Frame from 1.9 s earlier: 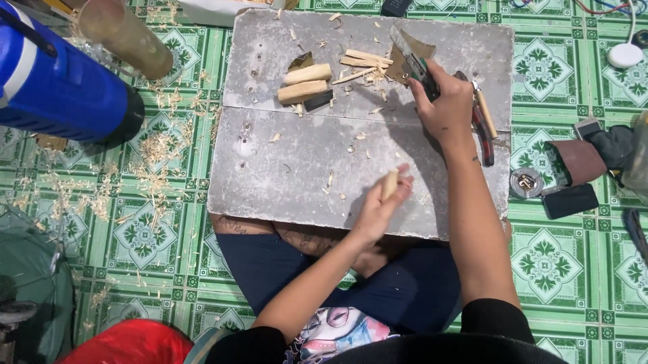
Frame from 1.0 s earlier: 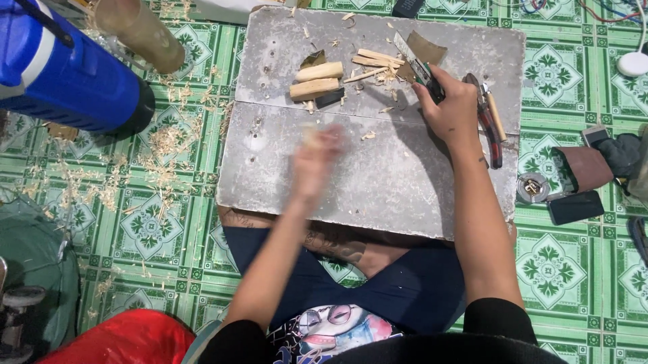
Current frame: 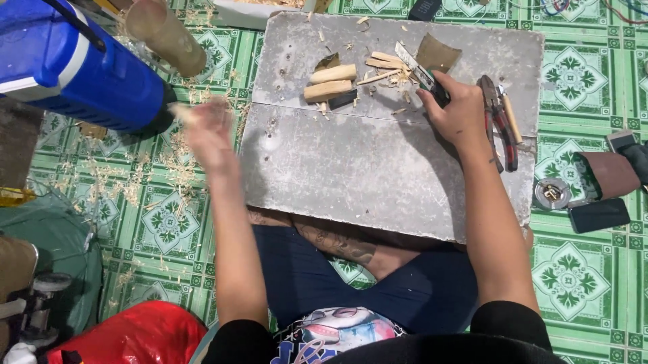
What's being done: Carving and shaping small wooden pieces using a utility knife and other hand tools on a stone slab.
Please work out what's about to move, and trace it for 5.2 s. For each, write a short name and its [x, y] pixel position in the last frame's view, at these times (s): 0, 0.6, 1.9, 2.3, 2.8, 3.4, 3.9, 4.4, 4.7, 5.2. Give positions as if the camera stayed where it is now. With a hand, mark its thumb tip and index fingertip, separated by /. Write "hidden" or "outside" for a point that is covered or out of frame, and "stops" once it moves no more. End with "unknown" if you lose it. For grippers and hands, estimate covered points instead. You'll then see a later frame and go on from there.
green and black utility knife: [422, 76] [422, 75] [418, 83] [417, 88] [417, 89] [439, 73] [429, 74] [413, 90] stops
tapered whittled wooden stick: [184, 113] [354, 182] [291, 120] [169, 112] [225, 113] [393, 73] [385, 85] [388, 92] [385, 95] [385, 87]
left hand: [177, 108]/[202, 100] [370, 187]/[375, 185] [298, 108]/[302, 108] [179, 104]/[180, 103] [225, 98]/[228, 98] [403, 81]/[406, 65] [390, 91]/[398, 79] [395, 87]/[399, 74] [402, 96]/[400, 90] [411, 88]/[393, 99]
right hand: [420, 90]/[431, 73] [420, 90]/[428, 72] [419, 97]/[427, 78] [418, 102]/[424, 84] [418, 103]/[424, 85] [430, 88]/[455, 46] [422, 90]/[431, 63] [412, 103]/[414, 77] stops

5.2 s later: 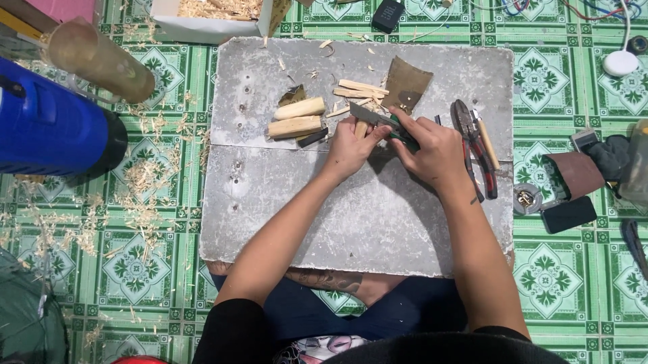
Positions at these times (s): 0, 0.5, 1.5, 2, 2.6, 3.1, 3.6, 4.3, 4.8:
green and black utility knife: [390, 127] [401, 112] [407, 111] [417, 112] [416, 124] [467, 108] [464, 109] [446, 114] [457, 106]
tapered whittled wooden stick: [360, 127] [338, 115] [349, 123] [364, 112] [371, 112] [434, 82] [431, 87] [401, 103] [408, 91]
left hand: [389, 129]/[370, 140] [367, 106]/[348, 121] [339, 106]/[359, 111] [356, 110]/[365, 95] [368, 112]/[370, 99] [266, 150]/[306, 69] [381, 184]/[380, 182] [385, 103]/[369, 65] [350, 121]/[376, 92]
right hand: [393, 139]/[391, 110] [402, 127]/[406, 97] [397, 125]/[408, 100] [400, 122]/[413, 110] [383, 137]/[396, 116] [436, 114]/[440, 103] [434, 115]/[434, 106] [416, 114]/[423, 108] [425, 110]/[427, 103]

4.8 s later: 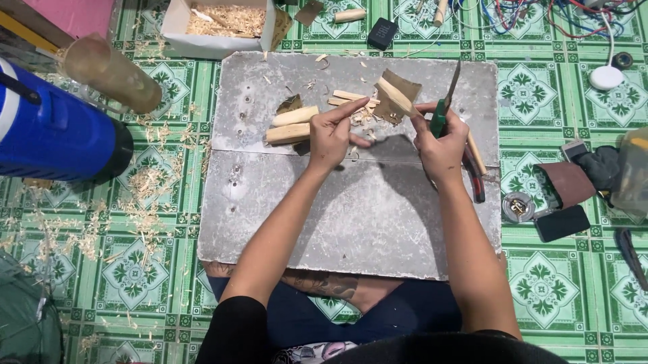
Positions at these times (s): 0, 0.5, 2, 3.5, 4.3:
green and black utility knife: [441, 111] [443, 111] [389, 132] stops
tapered whittled wooden stick: [397, 98] [400, 97] [374, 116] stops
left hand: [344, 126]/[367, 98] [340, 130]/[342, 150] [389, 139]/[388, 123] [390, 140]/[368, 146] [393, 132]/[371, 145]
right hand: [413, 116]/[414, 109] [416, 114]/[414, 109] [387, 146]/[387, 121] [395, 146]/[391, 121] [395, 143]/[392, 117]

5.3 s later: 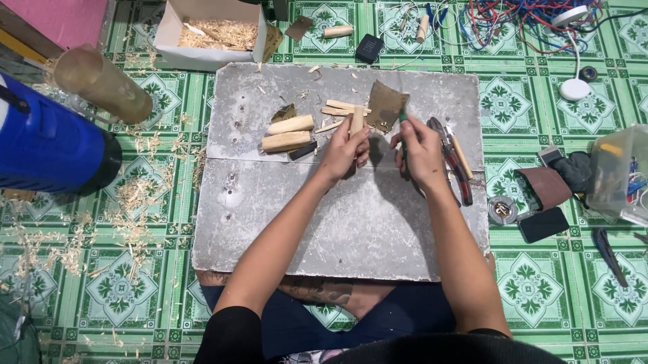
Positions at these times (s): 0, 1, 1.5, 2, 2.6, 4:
green and black utility knife: [403, 123] [371, 137] [373, 137] [376, 124] [377, 140] [377, 130]
left hand: [367, 129]/[365, 126] [374, 143]/[361, 143] [374, 144]/[364, 141] [377, 129]/[357, 143] [380, 145]/[368, 152] [380, 137]/[358, 147]
right hand: [408, 124]/[395, 115] [377, 151]/[376, 126] [381, 149]/[376, 127] [383, 139]/[383, 115] [383, 153]/[379, 129] [384, 144]/[381, 121]

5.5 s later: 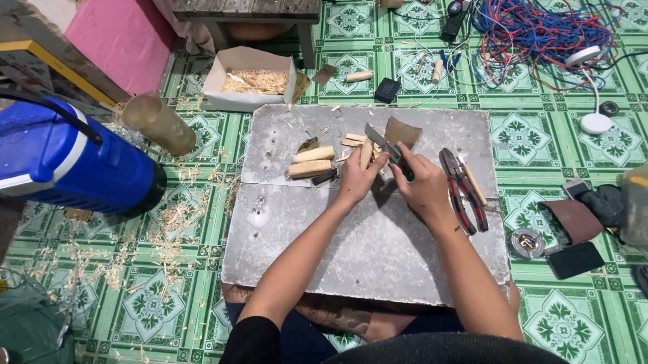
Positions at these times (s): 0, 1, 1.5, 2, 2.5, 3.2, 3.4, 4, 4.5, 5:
left hand: [391, 155]/[373, 164] [381, 158]/[370, 146] [377, 157]/[366, 143] [375, 159]/[368, 145] [358, 143]/[367, 147] [377, 160]/[379, 155] [380, 159]/[377, 155] [388, 165]/[373, 172] [390, 163]/[370, 173] [378, 151]/[368, 166]

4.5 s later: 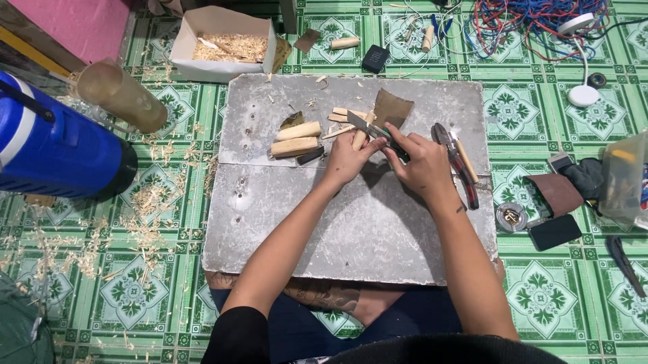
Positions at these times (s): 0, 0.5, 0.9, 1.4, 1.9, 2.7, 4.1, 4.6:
green and black utility knife: [381, 135] [397, 124] [384, 141] [383, 140] [394, 127] [384, 139] [399, 124] [392, 135]
tapered whittled wooden stick: [362, 131] [356, 132] [362, 146] [363, 138] [360, 136] [362, 140] [363, 139] [367, 147]
left hand: [386, 142]/[364, 153] [373, 129]/[362, 146] [377, 151]/[367, 159] [386, 145]/[365, 158] [382, 137]/[362, 155] [387, 145]/[367, 154] [385, 141]/[366, 153] [377, 139]/[380, 139]
right hand: [387, 150]/[385, 127] [396, 139]/[403, 114] [389, 156]/[388, 132] [388, 154]/[387, 131] [392, 140]/[398, 116] [389, 152]/[387, 129] [400, 139]/[407, 114] [394, 150]/[395, 125]

